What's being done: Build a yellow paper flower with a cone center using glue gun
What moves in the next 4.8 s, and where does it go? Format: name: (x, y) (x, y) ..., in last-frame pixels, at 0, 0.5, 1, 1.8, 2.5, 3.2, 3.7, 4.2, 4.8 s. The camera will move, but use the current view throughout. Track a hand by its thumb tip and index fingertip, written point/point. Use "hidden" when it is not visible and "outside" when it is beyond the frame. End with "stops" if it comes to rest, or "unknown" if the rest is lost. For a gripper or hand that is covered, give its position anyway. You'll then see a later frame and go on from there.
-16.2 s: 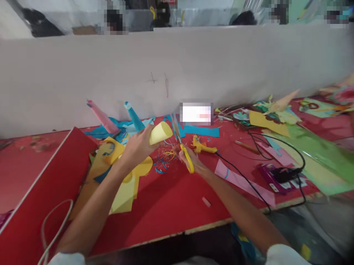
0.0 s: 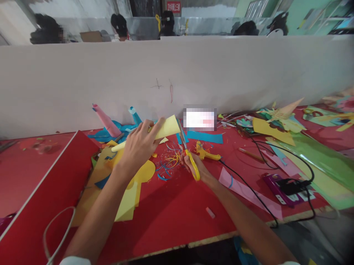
yellow paper cone: (159, 130) (159, 130) (159, 130) (159, 132) (158, 136) (159, 139) (157, 138) (158, 129) (153, 157)
yellow-handled scissors: hidden (188, 153) (190, 152) (189, 154) (187, 153) (188, 152) (189, 153) (183, 156) (174, 172)
left hand: (160, 136)/(163, 120) (158, 136)/(162, 120) (162, 137)/(161, 119) (166, 138)/(158, 125) (164, 142)/(161, 124) (167, 148)/(162, 125) (159, 137)/(161, 122) (160, 136)/(158, 116) (153, 159)/(151, 146)

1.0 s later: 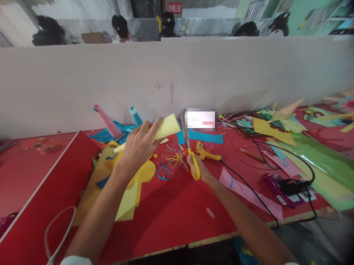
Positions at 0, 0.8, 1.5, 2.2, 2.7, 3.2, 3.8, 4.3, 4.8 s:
yellow paper cone: (159, 130) (159, 132) (159, 136) (160, 139) (158, 138) (158, 129) (154, 157) (162, 165) (175, 154)
yellow-handled scissors: (190, 152) (189, 154) (187, 153) (188, 152) (189, 153) (183, 156) (174, 172) (171, 177) (171, 177)
left hand: (163, 137)/(161, 119) (166, 138)/(159, 125) (165, 142)/(161, 125) (167, 148)/(162, 126) (160, 137)/(161, 122) (161, 136)/(159, 116) (154, 159)/(151, 146) (157, 166)/(162, 158) (153, 158)/(150, 150)
right hand: (187, 154)/(183, 161) (184, 154)/(183, 161) (182, 157)/(186, 163) (184, 156)/(185, 162) (185, 156)/(183, 160) (176, 159)/(183, 159) (174, 167)/(177, 155) (174, 164)/(173, 161) (194, 149)/(194, 149)

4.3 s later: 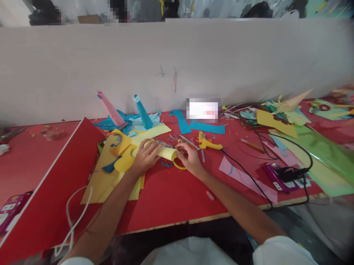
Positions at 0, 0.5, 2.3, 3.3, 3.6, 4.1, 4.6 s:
yellow paper cone: (165, 152) (178, 142) (169, 135) (172, 137) stops
left hand: (160, 154)/(165, 146) (155, 147)/(153, 139) (143, 138)/(141, 140) stops
right hand: (176, 151)/(176, 149) (196, 138)/(195, 138) (201, 134)/(197, 138) (194, 136)/(195, 142) (192, 138)/(195, 144) (191, 138)/(198, 147) (189, 141)/(189, 145)

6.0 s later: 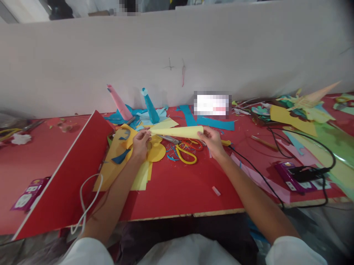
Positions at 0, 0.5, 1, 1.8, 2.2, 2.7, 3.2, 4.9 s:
right hand: (197, 132)/(198, 133) (197, 133)/(202, 139) (197, 132)/(200, 138) (193, 133)/(196, 142) (191, 133)/(194, 141) (190, 135)/(186, 136) (191, 134)/(188, 137) (202, 130)/(203, 136)

